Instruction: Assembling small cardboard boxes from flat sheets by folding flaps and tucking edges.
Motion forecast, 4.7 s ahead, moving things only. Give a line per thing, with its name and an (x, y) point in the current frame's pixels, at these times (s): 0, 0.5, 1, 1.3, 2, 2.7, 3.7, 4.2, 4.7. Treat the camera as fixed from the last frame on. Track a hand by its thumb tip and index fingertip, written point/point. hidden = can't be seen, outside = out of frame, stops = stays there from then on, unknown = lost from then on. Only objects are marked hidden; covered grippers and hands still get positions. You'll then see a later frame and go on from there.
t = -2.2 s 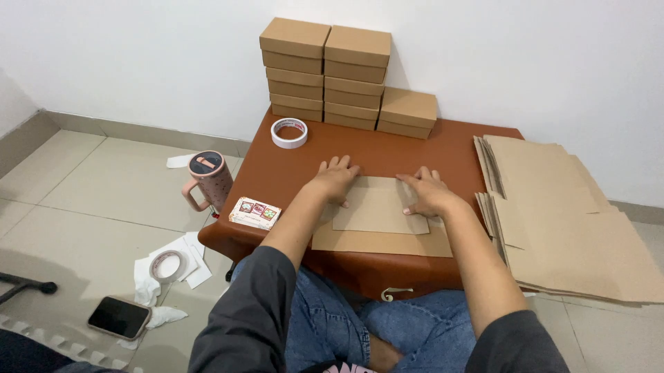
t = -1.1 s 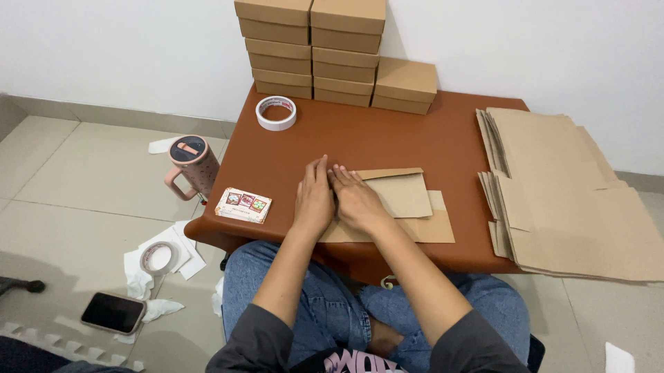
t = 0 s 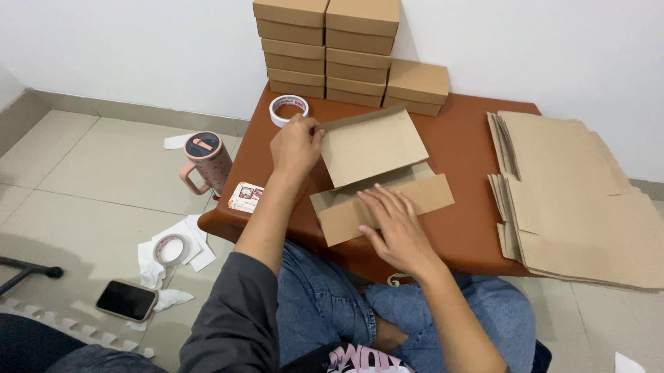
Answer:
brown cardboard box blank: (378, 176) (359, 170) (376, 165) (380, 166) (382, 167) (406, 178) (398, 177) stops
left hand: (320, 135)/(317, 133) (261, 157)/(257, 148) (417, 225)/(422, 209) (423, 227)/(426, 210) (381, 218)/(396, 208) (413, 206)/(408, 179) (380, 225)/(370, 207) (373, 245)/(358, 209) (353, 228)/(344, 203)
right hand: (359, 228)/(357, 194) (441, 222)/(427, 220) (449, 210)/(456, 207) (455, 214)/(449, 208) (438, 222)/(435, 214) (456, 221)/(467, 208) (384, 232)/(380, 206) (380, 233)/(379, 205) (386, 231)/(381, 205)

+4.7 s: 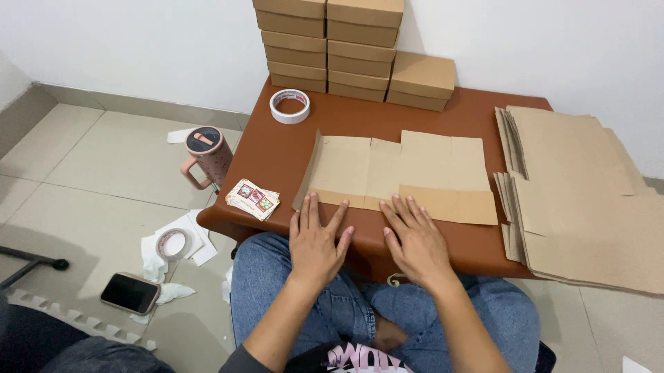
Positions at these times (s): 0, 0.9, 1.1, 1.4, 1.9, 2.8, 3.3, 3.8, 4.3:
brown cardboard box blank: (396, 177) (387, 194) (382, 192) (380, 192) (377, 191) (367, 189) stops
left hand: (353, 228)/(344, 203) (379, 205)/(352, 178) (379, 209)/(358, 183) (372, 210)/(358, 178) (390, 223)/(364, 180) (394, 228)/(386, 184) (387, 221)/(381, 193) (384, 221)/(373, 187) (384, 220)/(371, 185)
right hand: (387, 232)/(382, 204) (381, 244)/(383, 223) (387, 248)/(389, 226) (444, 261)/(458, 250) (403, 260)/(398, 236) (405, 246)/(396, 222) (389, 217)/(393, 190) (378, 189)/(386, 163) (372, 172)/(399, 133)

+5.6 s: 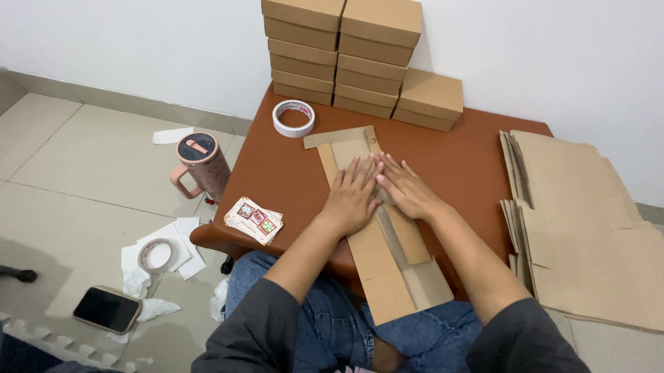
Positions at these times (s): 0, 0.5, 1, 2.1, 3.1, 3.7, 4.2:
brown cardboard box blank: (379, 223) (375, 222) (379, 223) (386, 213) (380, 207) (378, 207) (382, 210)
left hand: (380, 201)/(379, 165) (380, 200)/(370, 170) (380, 198)/(372, 169) (427, 246)/(428, 243) (436, 255)/(430, 266) (439, 258)/(431, 265) (444, 269)/(446, 254)
right hand: (379, 176)/(376, 162) (356, 149)/(363, 130) (429, 236)/(437, 212) (472, 280)/(478, 280) (454, 256)/(453, 256) (457, 251)/(460, 265) (455, 260)/(461, 265)

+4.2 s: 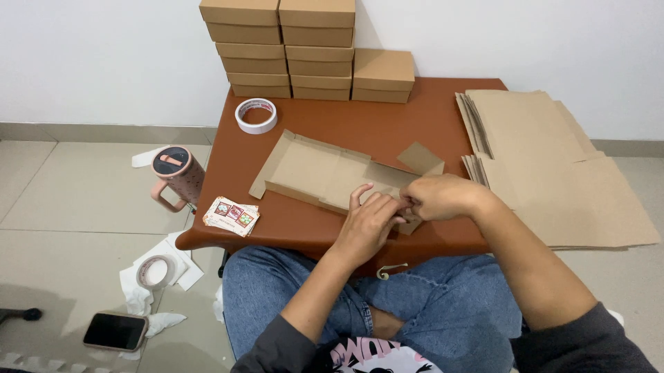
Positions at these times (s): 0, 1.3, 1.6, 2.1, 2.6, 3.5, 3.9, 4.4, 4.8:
brown cardboard box blank: (342, 179) (373, 172) (371, 171) (372, 176) (386, 169) (376, 166) stops
left hand: (406, 219)/(404, 207) (352, 241)/(351, 230) (347, 240)/(343, 241) (321, 228)/(319, 233) (353, 205)/(349, 206) (343, 205)/(339, 210) (348, 206)/(346, 205) (354, 231)/(346, 211) (350, 224)/(345, 214)
right hand: (417, 211)/(424, 215) (364, 218)/(359, 218) (355, 210)/(345, 206) (386, 237)/(376, 238) (367, 221)/(366, 225) (356, 220)/(361, 228) (354, 216)/(359, 223) (358, 200)/(357, 197) (348, 208)/(353, 215)

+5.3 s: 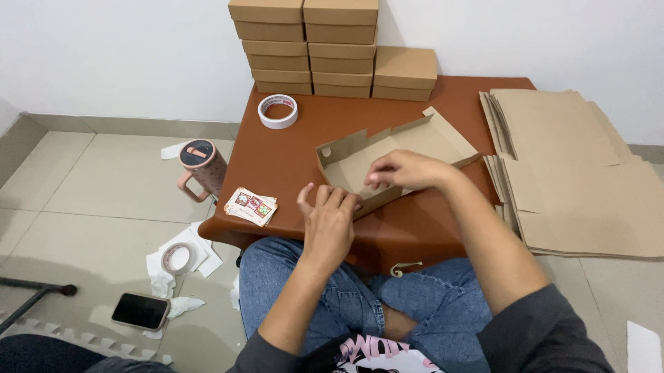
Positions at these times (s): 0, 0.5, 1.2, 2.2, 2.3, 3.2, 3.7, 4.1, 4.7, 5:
left hand: (355, 204)/(357, 205) (372, 194)/(376, 184) (380, 191)/(379, 193) (385, 195)/(380, 205) (386, 197)/(381, 208) (390, 202)/(390, 210) (388, 191)/(384, 205) (386, 196)/(381, 211) (389, 197)/(385, 208) (393, 196)/(386, 207)
right hand: (375, 179)/(372, 187) (421, 192)/(419, 187) (401, 181)/(401, 182) (398, 186)/(401, 188) (400, 187)/(402, 188) (401, 190)/(404, 193) (400, 191)/(403, 195) (397, 189)/(403, 193) (400, 189)/(401, 193) (401, 194)/(399, 195)

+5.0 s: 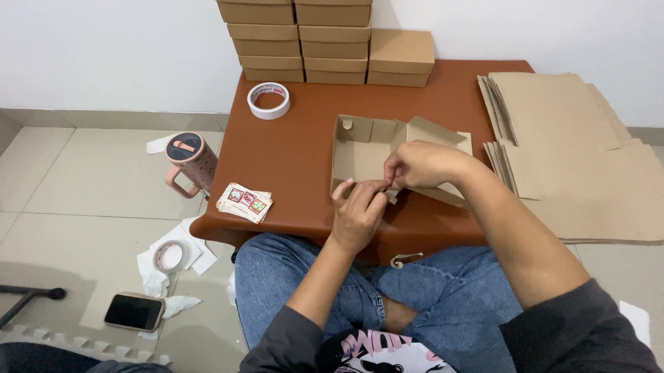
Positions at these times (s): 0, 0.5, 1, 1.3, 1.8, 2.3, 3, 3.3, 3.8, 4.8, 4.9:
brown cardboard box blank: (394, 155) (393, 156) (396, 159) (398, 159) (385, 161) (379, 160) (397, 163) (397, 161) (402, 166) stops
left hand: (390, 190)/(383, 202) (384, 195)/(390, 190) (366, 197)/(385, 182) (361, 214)/(371, 208) (374, 196)/(376, 190) (352, 183)/(349, 180) (391, 185)/(390, 188) (397, 185)/(395, 186) (410, 192)/(407, 190) (406, 192)/(401, 190) (405, 192)/(400, 189)
right hand: (398, 187)/(395, 187) (391, 187)/(387, 194) (428, 176)/(418, 175) (436, 183)/(428, 172) (415, 212)/(413, 195) (418, 207)/(411, 208) (411, 204)/(404, 202) (422, 202)/(419, 204) (420, 205)/(421, 215) (414, 203)/(416, 214) (413, 204)/(416, 213)

